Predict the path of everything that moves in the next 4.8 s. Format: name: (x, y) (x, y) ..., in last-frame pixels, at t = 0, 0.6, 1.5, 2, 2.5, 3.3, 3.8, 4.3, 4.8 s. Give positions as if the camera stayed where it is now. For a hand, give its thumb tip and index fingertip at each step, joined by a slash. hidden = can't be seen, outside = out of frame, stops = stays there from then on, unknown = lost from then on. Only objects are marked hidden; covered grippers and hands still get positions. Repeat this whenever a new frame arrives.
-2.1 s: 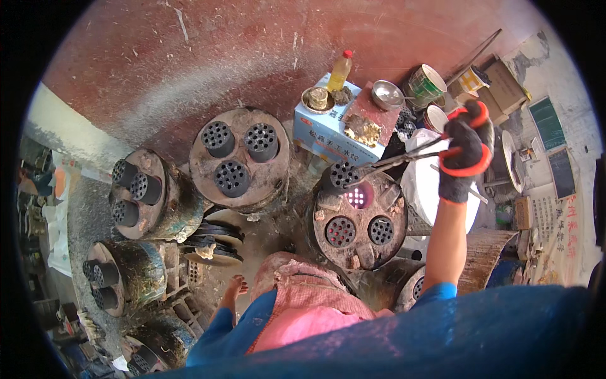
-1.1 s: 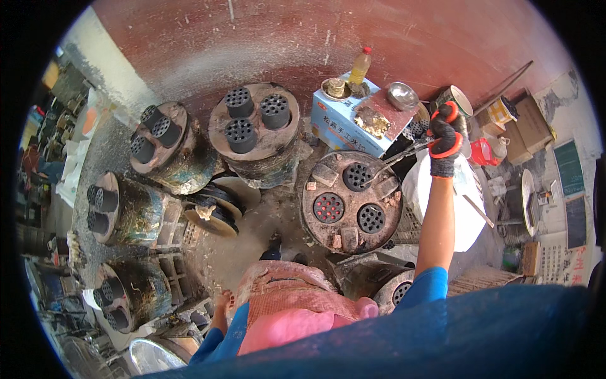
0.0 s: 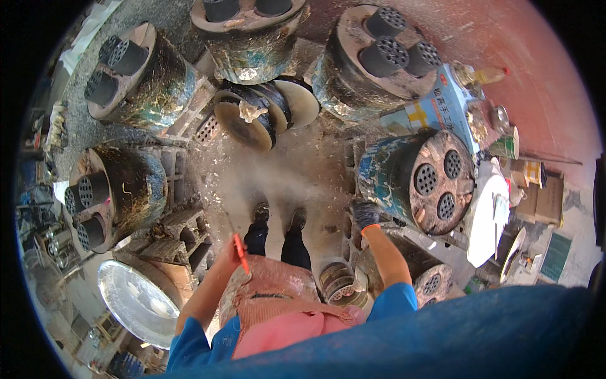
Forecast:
metal tongs with orange handles: (236, 239) (229, 244) (232, 261) (228, 284) (269, 269) (555, 106) (500, 31) (542, 179) (515, 76)
black honeycomb briquette: (383, 56) (383, 56) (383, 56) (383, 56) (383, 56) (383, 56) (387, 60) (464, 163) (464, 169)
left hand: (232, 232)/(239, 239) (223, 245)/(228, 256) (220, 265)/(228, 275) (221, 280)/(230, 288) (262, 258)/(273, 264) (249, 170)/(254, 161) (221, 202)/(224, 203) (218, 143)/(219, 148) (222, 178)/(223, 181)
right hand: (356, 210)/(356, 202) (370, 199)/(372, 196) (355, 293)/(358, 288) (362, 306)/(362, 300) (308, 288)/(304, 274) unknown

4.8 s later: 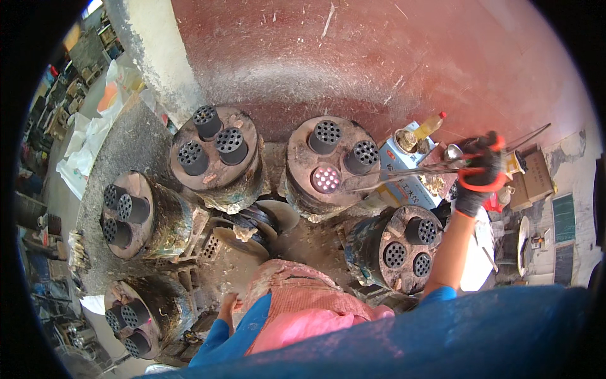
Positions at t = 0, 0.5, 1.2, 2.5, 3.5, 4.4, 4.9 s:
metal tongs with orange handles: (426, 171) (377, 150) (376, 119) (359, 158) outside (453, 346) (486, 267)
glowing honeycomb briquette: (326, 179) (323, 178) (296, 142) (302, 143) stops
pale spent honeycomb briquette: hidden hidden (310, 180) (314, 168) outside hidden hidden
left hand: (237, 292)/(238, 293) (230, 297)/(231, 298) (228, 289)/(231, 288) (222, 283)/(225, 284) (258, 285)/(256, 285) (246, 298)/(244, 300) (238, 290)/(241, 292)
right hand: (485, 149)/(491, 139) (406, 120)/(414, 111) (438, 89)/(438, 85) (379, 132)/(391, 122) outside outside (517, 267)/(525, 247)

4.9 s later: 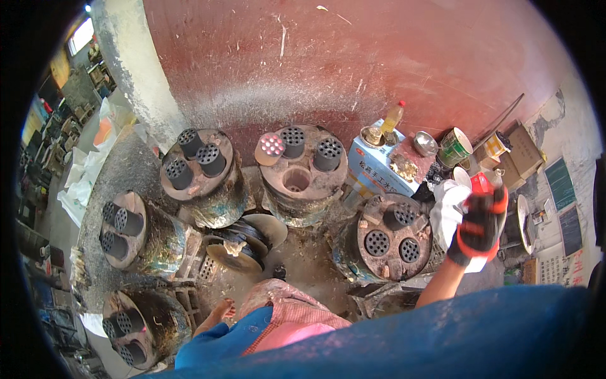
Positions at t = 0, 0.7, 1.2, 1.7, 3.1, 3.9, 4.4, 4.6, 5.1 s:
metal tongs with orange handles: (454, 210) (356, 88) (391, 110) (425, 186) (350, 106) (311, 144) (350, 124) (351, 135) (358, 117)
black honeycomb briquette: (328, 153) (327, 153) (347, 165) (382, 236) stops
glowing honeycomb briquette: hidden hidden (320, 137) (320, 137) (312, 132) (293, 181) stops
pale spent honeycomb briquette: hidden hidden hidden hidden hidden (307, 147) (307, 147) (310, 146) (313, 121)
left hand: (231, 301)/(234, 303) (237, 313)/(240, 314) (232, 310)/(235, 312) (237, 267)/(239, 268) (229, 292)/(231, 293) (226, 296)/(229, 297) (229, 286)/(231, 287) (226, 282)/(229, 283) (226, 287)/(228, 289)
right hand: (490, 199)/(492, 178) (374, 48)/(368, 34) (428, 73)/(424, 62) (460, 153)/(465, 135) (380, 78)/(387, 69) (323, 124)/(330, 117) (382, 105)/(389, 92) (369, 116)/(381, 103) (390, 97)/(396, 94)

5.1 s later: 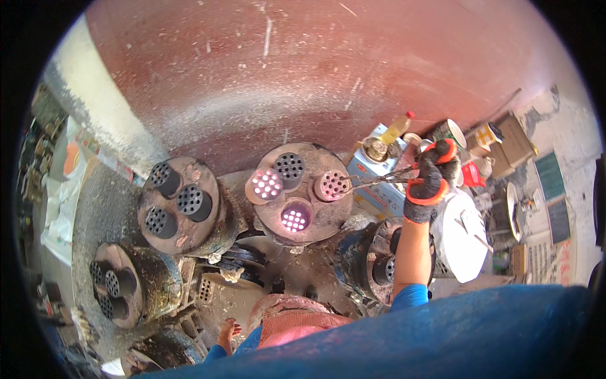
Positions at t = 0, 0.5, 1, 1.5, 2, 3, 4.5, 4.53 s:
metal tongs with orange handles: (388, 177) (464, 354) outside (404, 378) (441, 352) (345, 147) (374, 155) (371, 156)
glowing honeycomb briquette: (264, 185) (264, 185) (264, 185) (264, 185) (264, 185) (264, 185) (326, 174) (325, 177)
pale spent honeycomb briquette: (332, 186) (410, 326) (399, 378) (393, 367) hidden hidden hidden hidden
left hand: (232, 318)/(235, 318) (229, 295)/(231, 295) (261, 311)/(260, 310) (251, 332)/(246, 333) (254, 332)/(254, 334) (248, 329)/(249, 329) (236, 307)/(238, 308) (236, 308)/(238, 308)
right hand: (432, 156)/(439, 152) (500, 372)/(514, 353) outside (409, 378)/outside (439, 357)/(446, 347) (430, 128)/(407, 72) (403, 129)/(416, 115) (400, 127)/(410, 116)

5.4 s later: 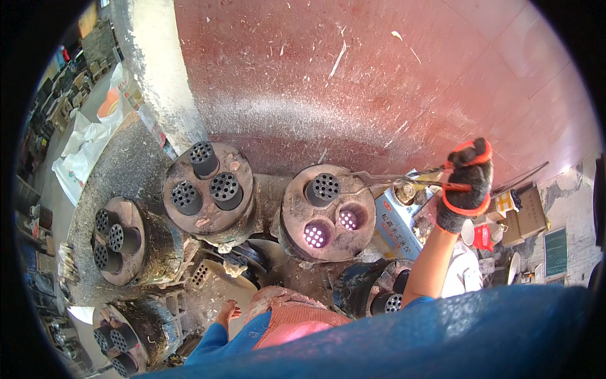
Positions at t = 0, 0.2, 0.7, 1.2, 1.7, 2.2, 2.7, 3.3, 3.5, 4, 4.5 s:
metal tongs with orange handles: (407, 179) (397, 170) (413, 178) (401, 198) (381, 172) (370, 168) (365, 162) (402, 163) (404, 171) (390, 170) (347, 178)
black honeycomb briquette: (323, 189) (323, 189) (341, 194) (353, 215) stops
glowing honeycomb briquette: hidden hidden (318, 191) (318, 191) (318, 191) (318, 191) (317, 192) (335, 184) (355, 186) stops
left hand: (234, 302)/(236, 302) (234, 304)/(236, 304) (233, 313)/(234, 313) (233, 300)/(235, 301) (234, 312)/(235, 311) (231, 314)/(233, 314) (229, 313)/(231, 313) (232, 307)/(234, 307) (234, 301)/(236, 301) (234, 305)/(236, 306) (230, 307)/(233, 308)
right hand: (470, 165)/(477, 145) (454, 145)/(456, 120) (454, 153)/(459, 142) (434, 169)/(438, 162) (424, 144)/(433, 132) (402, 140)/(413, 123) (390, 133)/(402, 118) (443, 133)/(449, 123) (433, 141)/(443, 132) (432, 146)/(446, 132) (374, 151)/(384, 142)

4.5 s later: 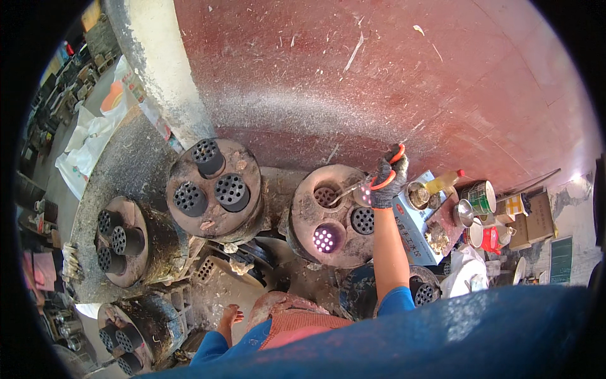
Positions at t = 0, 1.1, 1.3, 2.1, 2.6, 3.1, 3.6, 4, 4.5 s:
metal tongs with orange handles: (362, 184) outside outside outside (474, 343) (443, 211) (441, 187) (396, 176) (378, 180)
glowing honeycomb briquette: (365, 192) (365, 192) (365, 192) (365, 192) (365, 192) (370, 191) (360, 186) (332, 194) (326, 197)
pale spent honeycomb briquette: (325, 197) outside outside hidden hidden hidden hidden hidden hidden
left hand: (236, 306)/(238, 306) (259, 301)/(257, 301) (262, 300)/(261, 300) (250, 318)/(246, 317) (236, 328)/(237, 329) (229, 304)/(230, 304) (237, 303)/(238, 303) (235, 301)/(236, 301) (232, 309)/(234, 310)
right hand: (392, 156)/(403, 147) outside outside outside (497, 361)/(506, 350) (482, 208)/(499, 191) (494, 177)/(506, 171) (432, 159)/(441, 152) (406, 164)/(415, 152)

